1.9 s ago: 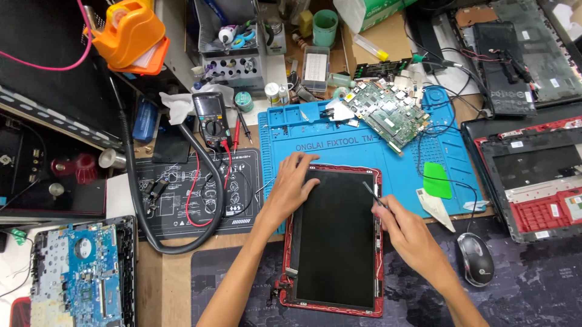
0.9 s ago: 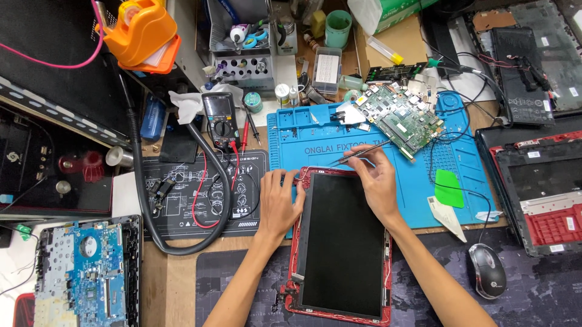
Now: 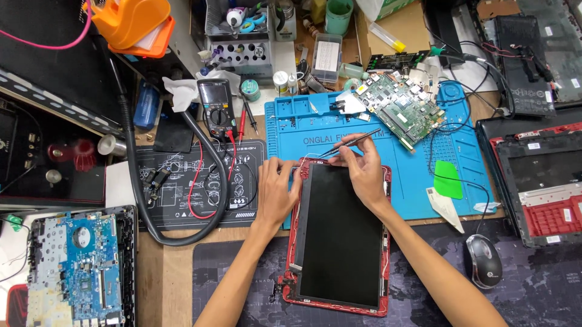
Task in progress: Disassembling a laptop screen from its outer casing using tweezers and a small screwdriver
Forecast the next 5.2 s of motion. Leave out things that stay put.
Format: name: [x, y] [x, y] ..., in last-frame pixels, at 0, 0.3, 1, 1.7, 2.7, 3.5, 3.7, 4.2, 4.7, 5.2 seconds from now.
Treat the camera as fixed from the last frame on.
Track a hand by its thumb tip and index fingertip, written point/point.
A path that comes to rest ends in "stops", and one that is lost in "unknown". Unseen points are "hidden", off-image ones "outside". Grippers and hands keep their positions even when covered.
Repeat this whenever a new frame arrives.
metal tweezers: [350, 143] [343, 146] [336, 149] [342, 147] [359, 151] [385, 156] [382, 157] [375, 158] [381, 158] [402, 163]
thin white antenna cable: [303, 161] [303, 162] [308, 158] [308, 159] [327, 162] [363, 162] [366, 161] [361, 160] [363, 160] [379, 162]
left hand: [297, 171]/[297, 168] [299, 169]/[298, 167] [300, 167]/[300, 168] [303, 168]/[301, 167] [311, 162]/[313, 161] [336, 163]/[335, 162] [336, 163]/[336, 163] [337, 164]/[336, 163] [340, 167]/[342, 164] [345, 167]/[348, 165]
right hand: [344, 146]/[343, 139] [337, 150]/[336, 144] [330, 152]/[327, 148] [334, 150]/[332, 147] [352, 154]/[350, 148] [377, 160]/[376, 153] [370, 160]/[371, 154] [366, 159]/[365, 154] [372, 159]/[371, 154] [391, 164]/[391, 160]

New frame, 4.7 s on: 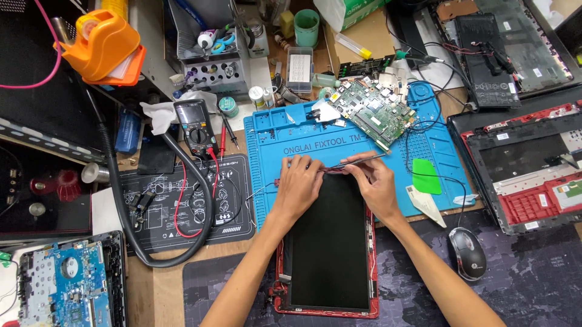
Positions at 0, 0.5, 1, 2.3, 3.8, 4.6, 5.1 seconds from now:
metal tweezers: [356, 162] [377, 165] [362, 166] [386, 167] [385, 165] [395, 163] [390, 164]
thin white antenna cable: [324, 169] [335, 170] [332, 169] [284, 179] [285, 176] [287, 175] [289, 174]
left hand: [321, 174]/[322, 171] [326, 174]/[328, 171] [322, 173]/[324, 171] [340, 173]/[340, 170] [343, 174]/[344, 171] [345, 172]/[346, 169] [350, 170]/[351, 168]
right hand: [348, 164]/[347, 159] [367, 167]/[367, 163] [355, 167]/[355, 164] [375, 168]/[376, 164] [371, 166]/[371, 164] [383, 164]/[384, 161] [383, 165]/[383, 162]

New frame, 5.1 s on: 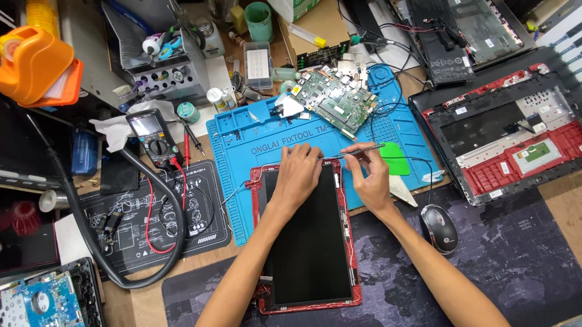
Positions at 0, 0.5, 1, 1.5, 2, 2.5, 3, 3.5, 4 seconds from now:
laptop screen in red casing: [305, 236] [304, 236] [304, 237] [305, 238] [304, 239] [301, 240] [278, 229] [303, 231] [309, 231]
metal tweezers: [355, 152] [358, 150] [367, 147] [368, 147] [370, 146] [371, 144] [326, 186] [322, 167] [311, 156]
thin white antenna cable: [258, 174] [260, 174] [261, 174] [266, 172] [263, 173] [251, 173] [207, 187] [204, 204] [203, 202]
left hand: [319, 162]/[320, 159] [325, 164]/[325, 160] [329, 163]/[327, 162] [332, 164]/[329, 162] [335, 169]/[330, 158] [322, 169]/[318, 160] [261, 149]/[262, 145] [249, 167]/[247, 167] [249, 175]/[247, 175]
right hand: [348, 153]/[348, 150] [353, 150]/[355, 149] [357, 149]/[360, 147] [358, 150]/[360, 147] [361, 146]/[363, 144] [365, 145]/[367, 141] [321, 190]/[320, 182] [316, 171]/[316, 164] [305, 159]/[304, 151]

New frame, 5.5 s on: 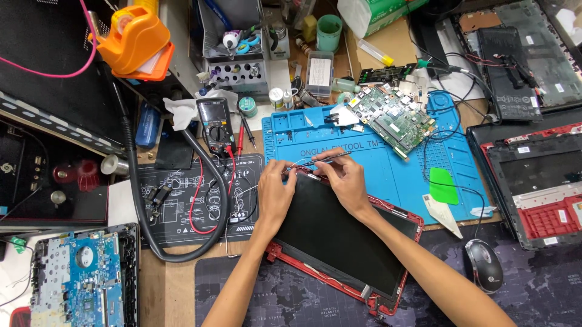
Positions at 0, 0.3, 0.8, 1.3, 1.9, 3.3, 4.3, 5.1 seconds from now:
metal tweezers: [324, 160] [326, 158] [329, 157] [330, 156] [330, 155] [344, 150] [345, 164] [344, 165]
thin white antenna cable: [249, 190] [249, 191] [250, 191] [250, 190] [252, 192] [275, 153] [251, 149] [251, 149]
left hand: [293, 170]/[295, 168] [294, 171]/[296, 169] [296, 168]/[298, 167] [299, 170]/[300, 169] [301, 172]/[303, 170] [267, 150]/[278, 151] [325, 270]/[327, 276] [307, 271]/[313, 266]
right hand: [318, 162]/[315, 158] [321, 160]/[319, 157] [322, 158]/[321, 154] [323, 157]/[324, 152] [325, 157]/[326, 152] [337, 148]/[334, 150] [345, 172]/[357, 190] [329, 185]/[347, 183]

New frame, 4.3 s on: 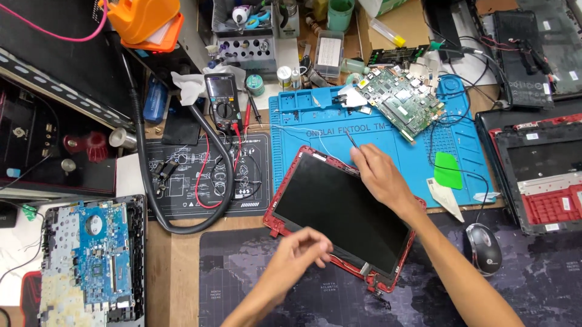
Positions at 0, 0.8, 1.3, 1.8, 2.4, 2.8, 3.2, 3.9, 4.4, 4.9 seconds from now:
laptop screen in red casing: [345, 218] [341, 209] [340, 200] [338, 201] [339, 196] [337, 192] [337, 193] [322, 188] [320, 187] [321, 192]
metal tweezers: [354, 143] [352, 144] [351, 141] [350, 139] [353, 131] [352, 128] [349, 134] [405, 162] [379, 124] [365, 124]
thin white antenna cable: [259, 125] [259, 125] [259, 125] [264, 110] [257, 129] [265, 133] [273, 138] [250, 160] [263, 210] [260, 214]
left hand: [328, 243]/[331, 248] [311, 242]/[317, 239] [256, 136]/[251, 120] [257, 122]/[254, 122] [253, 144]/[241, 135] [263, 148]/[261, 169] [274, 149]/[279, 168] [256, 173]/[265, 191] [274, 221]/[274, 241] [275, 216]/[264, 232]
right hand: [353, 150]/[364, 169] [336, 163]/[354, 162] [334, 161]/[354, 159] [334, 159]/[352, 155] [336, 152]/[355, 150] [334, 149]/[352, 146] [338, 155]/[349, 151] [380, 178]/[401, 183] [356, 140]/[376, 134] [349, 144]/[369, 141]

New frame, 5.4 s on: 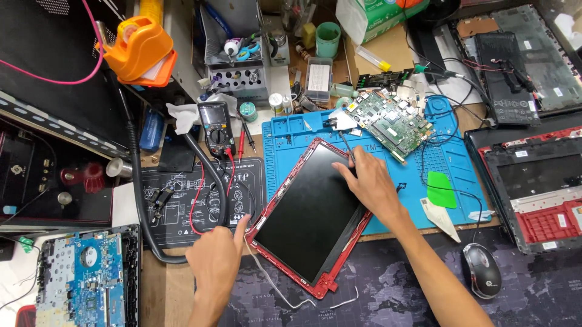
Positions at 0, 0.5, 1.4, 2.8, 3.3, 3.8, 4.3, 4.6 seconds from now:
metal tweezers: [348, 150] [323, 166] [296, 135] [248, 81] hidden hidden hidden hidden
small blue screwdriver: hidden hidden hidden hidden [201, 95] [193, 101] [190, 111] [236, 104]
left hand: [247, 219]/[226, 253] [302, 175]/[305, 148] [283, 153]/[283, 144] [266, 147]/[277, 145] [266, 147]/[278, 147] [271, 157]/[278, 153] [271, 160]/[278, 162] [275, 155]/[282, 153]
right hand: [335, 166]/[355, 169] [324, 175]/[327, 178] [307, 126]/[304, 122] [241, 83]/[242, 88] [223, 98]/[217, 90] [203, 98]/[200, 97] [196, 99]/[190, 93] [237, 108]/[235, 96]

